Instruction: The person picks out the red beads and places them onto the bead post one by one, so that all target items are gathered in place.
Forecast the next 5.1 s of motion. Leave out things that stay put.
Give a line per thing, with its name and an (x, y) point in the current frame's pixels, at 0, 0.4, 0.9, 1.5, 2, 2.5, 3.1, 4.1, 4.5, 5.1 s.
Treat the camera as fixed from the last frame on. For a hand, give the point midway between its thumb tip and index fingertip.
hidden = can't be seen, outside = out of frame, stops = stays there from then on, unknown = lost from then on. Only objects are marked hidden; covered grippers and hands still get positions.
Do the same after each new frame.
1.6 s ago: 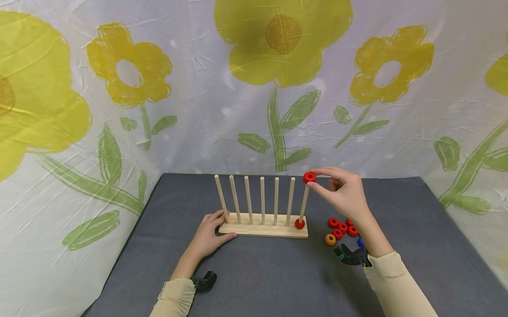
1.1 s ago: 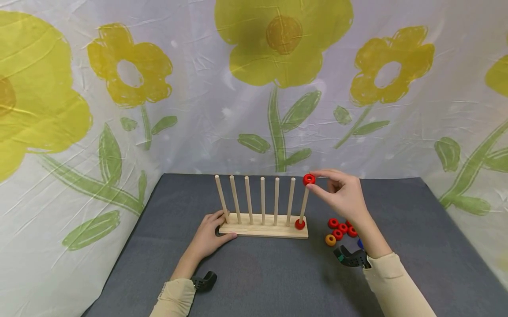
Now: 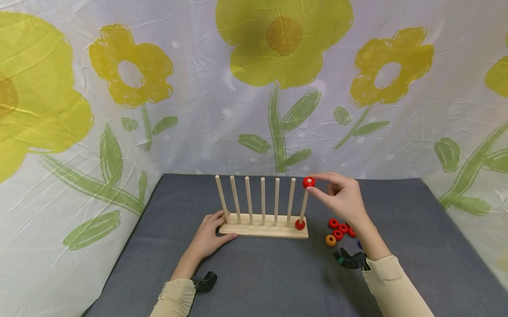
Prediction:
red bead: (309, 182) (307, 189) (301, 221) stops
right hand: (302, 183) (302, 182) (302, 183) (305, 185) (313, 191) (324, 197) (339, 204) (358, 219) (360, 225) (360, 229)

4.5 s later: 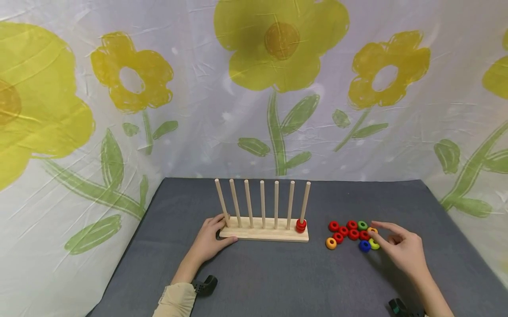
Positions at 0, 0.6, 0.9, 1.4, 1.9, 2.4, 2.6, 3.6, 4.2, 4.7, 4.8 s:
right hand: (361, 227) (360, 232) (359, 233) (356, 233) (355, 232) (356, 231) (355, 233) stops

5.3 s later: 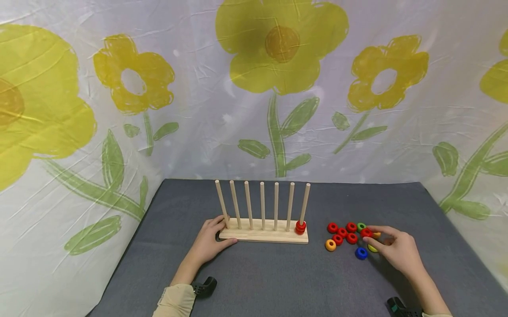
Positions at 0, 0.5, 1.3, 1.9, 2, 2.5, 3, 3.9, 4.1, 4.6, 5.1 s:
red bead: (367, 232) (369, 228) (364, 224) (355, 219) (354, 219) (349, 216) (343, 213) (336, 208) (335, 206) (332, 203) (329, 201)
right hand: (356, 231) (358, 226) (353, 223) (344, 219) (344, 218) (339, 216) (334, 213) (326, 207) (326, 206) (323, 203) (320, 201)

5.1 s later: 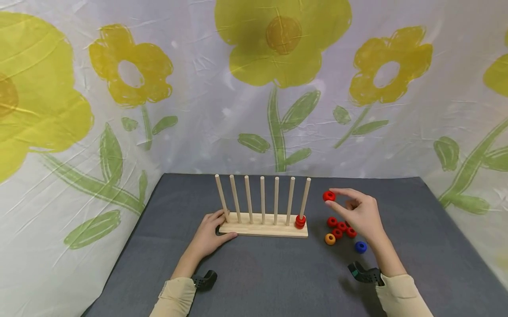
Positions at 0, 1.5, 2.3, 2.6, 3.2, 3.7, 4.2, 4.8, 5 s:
red bead: (329, 196) (325, 190) (324, 187) (324, 185) (323, 183) (320, 181) (318, 179) (313, 178) (311, 178)
right hand: (320, 196) (316, 191) (316, 187) (316, 186) (316, 184) (313, 181) (309, 179) (305, 179) (304, 178)

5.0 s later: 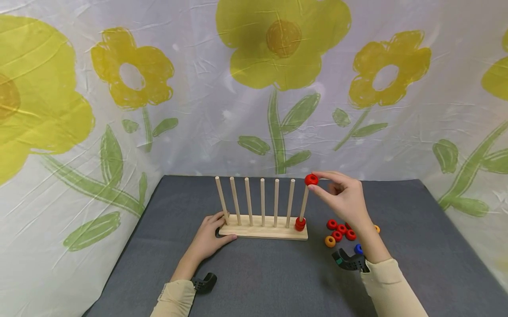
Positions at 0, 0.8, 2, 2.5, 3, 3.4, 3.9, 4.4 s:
red bead: (311, 180) (310, 180) (308, 184) (308, 185) (302, 218) stops
right hand: (304, 180) (302, 180) (300, 184) (300, 184) (300, 184) (301, 186) (305, 192) (307, 198)

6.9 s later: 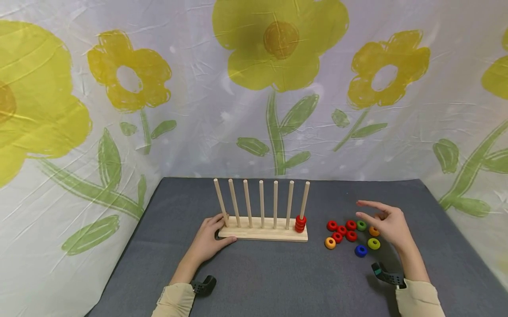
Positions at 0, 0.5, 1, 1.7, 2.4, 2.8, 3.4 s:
right hand: (349, 208) (346, 217) (345, 220) (345, 222) (344, 224) (343, 223) (346, 219)

